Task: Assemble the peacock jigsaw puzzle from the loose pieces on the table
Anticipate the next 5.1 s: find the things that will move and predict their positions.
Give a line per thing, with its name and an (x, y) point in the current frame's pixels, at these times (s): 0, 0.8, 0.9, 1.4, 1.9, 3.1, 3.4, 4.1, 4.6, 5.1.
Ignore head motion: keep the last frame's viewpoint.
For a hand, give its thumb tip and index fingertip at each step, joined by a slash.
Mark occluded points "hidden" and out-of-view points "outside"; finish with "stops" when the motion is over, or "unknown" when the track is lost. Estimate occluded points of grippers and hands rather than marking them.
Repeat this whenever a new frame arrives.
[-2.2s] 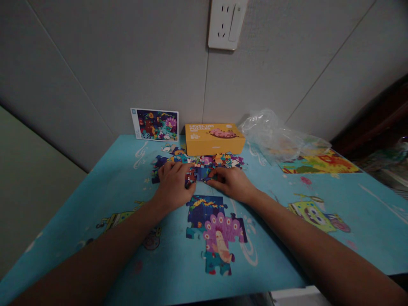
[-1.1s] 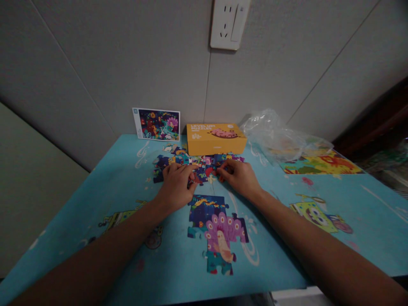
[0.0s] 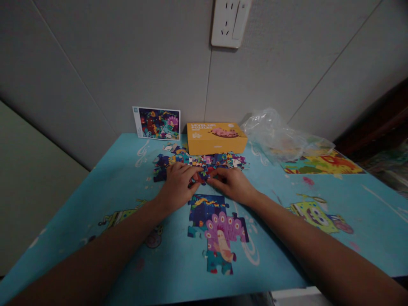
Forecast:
red and navy jigsaw piece: hidden hidden hidden hidden hidden hidden hidden (186, 179) (202, 176) (202, 175)
navy patterned jigsaw piece: hidden hidden hidden hidden hidden hidden (202, 178) (220, 159) stops
left hand: (197, 182)/(202, 171) (188, 175)/(188, 170) (189, 175)/(188, 171) (188, 174)/(189, 171) (203, 188)/(222, 179) (170, 167)/(164, 166) (194, 177)/(199, 178) (186, 185)/(180, 177) (195, 179)/(204, 169) (200, 187)/(204, 168)
right hand: (209, 180)/(210, 182) (229, 163)/(230, 170) (228, 163)/(230, 170) (225, 164)/(227, 171) (213, 171)/(218, 187) (226, 157)/(233, 168) (207, 185)/(208, 185) (229, 158)/(230, 168) (207, 182)/(213, 188) (210, 178)/(216, 186)

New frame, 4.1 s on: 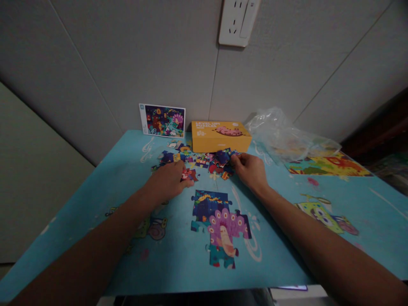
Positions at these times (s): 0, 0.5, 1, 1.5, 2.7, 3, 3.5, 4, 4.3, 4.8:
yellow and blue jigsaw piece: hidden hidden hidden hidden hidden hidden (177, 157) (176, 154) (176, 151) (175, 149)
red and navy jigsaw piece: (190, 175) (206, 172) (206, 172) (203, 168) (200, 167) stops
left hand: (190, 181)/(184, 174) (199, 175)/(208, 165) (204, 183)/(208, 164) (199, 177)/(201, 162) (177, 155)/(171, 146) (181, 157)/(178, 148) (183, 162)/(178, 155) (180, 159)/(177, 149) (180, 156)/(176, 147) (173, 152)/(172, 142)
right hand: (233, 156)/(233, 166) (211, 179)/(217, 185) (214, 174)/(220, 183) (212, 175)/(214, 183) (215, 172)/(216, 179) (216, 171)/(216, 178) (231, 159)/(230, 165) (226, 163)/(225, 167) stops

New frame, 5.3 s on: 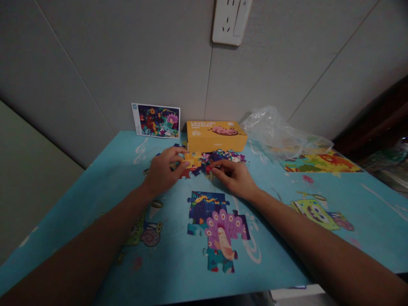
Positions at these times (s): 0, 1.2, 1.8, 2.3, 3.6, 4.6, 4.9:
dark purple jigsaw piece: hidden hidden hidden (193, 171) (205, 173) (230, 195) (230, 199)
teal and yellow patterned jigsaw piece: hidden hidden (200, 169) (209, 166) hidden hidden hidden
left hand: (187, 161)/(184, 162) (172, 162)/(159, 157) (196, 171)/(193, 172) (191, 165)/(189, 166) (200, 176)/(202, 176) (210, 235)/(218, 202) (205, 241)/(220, 208)
right hand: (212, 171)/(210, 171) (219, 163)/(225, 172) (207, 176)/(211, 180) (214, 166)/(221, 177) (210, 172)/(214, 178) (230, 193)/(235, 193) (233, 200)/(236, 198)

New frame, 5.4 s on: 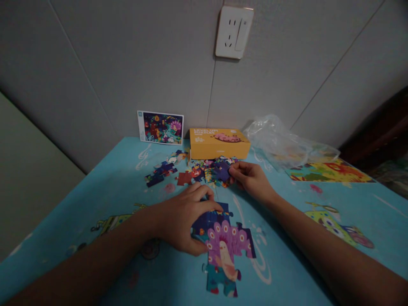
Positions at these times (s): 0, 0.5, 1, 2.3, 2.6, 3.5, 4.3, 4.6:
dark purple jigsaw piece: (222, 173) (216, 166) (214, 165) hidden hidden hidden hidden hidden
left hand: (204, 250)/(225, 214) (211, 241)/(220, 202) (173, 179)/(169, 172) (157, 171)/(161, 165) (161, 169)/(165, 162) (162, 170)/(165, 159) (181, 167)/(178, 158) (190, 185)/(183, 172)
right hand: (226, 169)/(231, 176) (223, 173)/(224, 164) (223, 176)/(221, 169) (224, 177)/(221, 171) stops

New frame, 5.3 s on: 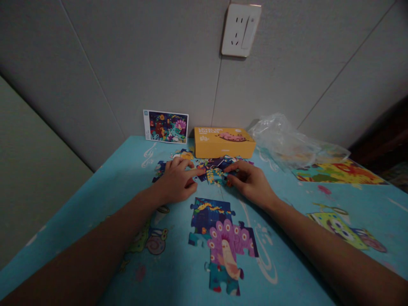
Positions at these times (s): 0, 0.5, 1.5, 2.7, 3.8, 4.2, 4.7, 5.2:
teal jigsaw piece with light blue swirl: hidden hidden hidden (210, 184) (203, 190) (203, 193) (208, 191) (209, 188)
left hand: (194, 183)/(203, 172) (202, 181)/(204, 170) (188, 164)/(194, 159) (208, 185)/(213, 175) (207, 180)/(212, 182) (208, 186)/(210, 187) (211, 187)/(213, 182) (209, 189)/(208, 182)
right hand: (227, 177)/(225, 174) (219, 183)/(216, 166) (217, 185)/(217, 160) (217, 189)/(211, 166) (213, 199)/(212, 195) (213, 200)/(213, 199) (217, 197)/(220, 201) (219, 187)/(225, 196)

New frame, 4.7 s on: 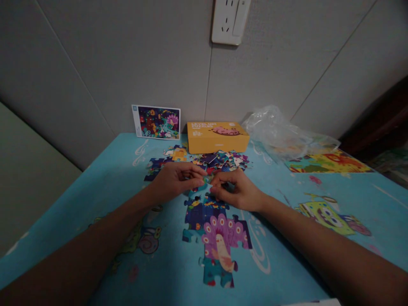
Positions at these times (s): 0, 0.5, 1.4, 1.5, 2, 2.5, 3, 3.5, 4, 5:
teal jigsaw piece with light blue swirl: (201, 187) (203, 184) (196, 198) (195, 200) (192, 254) (192, 264) (191, 267) (188, 264) stops
left hand: (203, 183)/(206, 178) (202, 185)/(201, 178) (201, 185)/(206, 184) (202, 188)/(206, 189) (198, 246)/(203, 230) (196, 254)/(194, 242) (196, 258)/(195, 247) (205, 230)/(199, 228) (204, 211)/(206, 199) (201, 200)/(202, 194)
right hand: (210, 192)/(214, 196) (212, 183)/(218, 191) (214, 183)/(214, 191) (214, 183)/(215, 192) (212, 187)/(217, 194) (212, 188)/(216, 195) (212, 190)/(216, 197) (212, 190)/(217, 197) (224, 214)/(231, 213) (221, 241)/(211, 245)

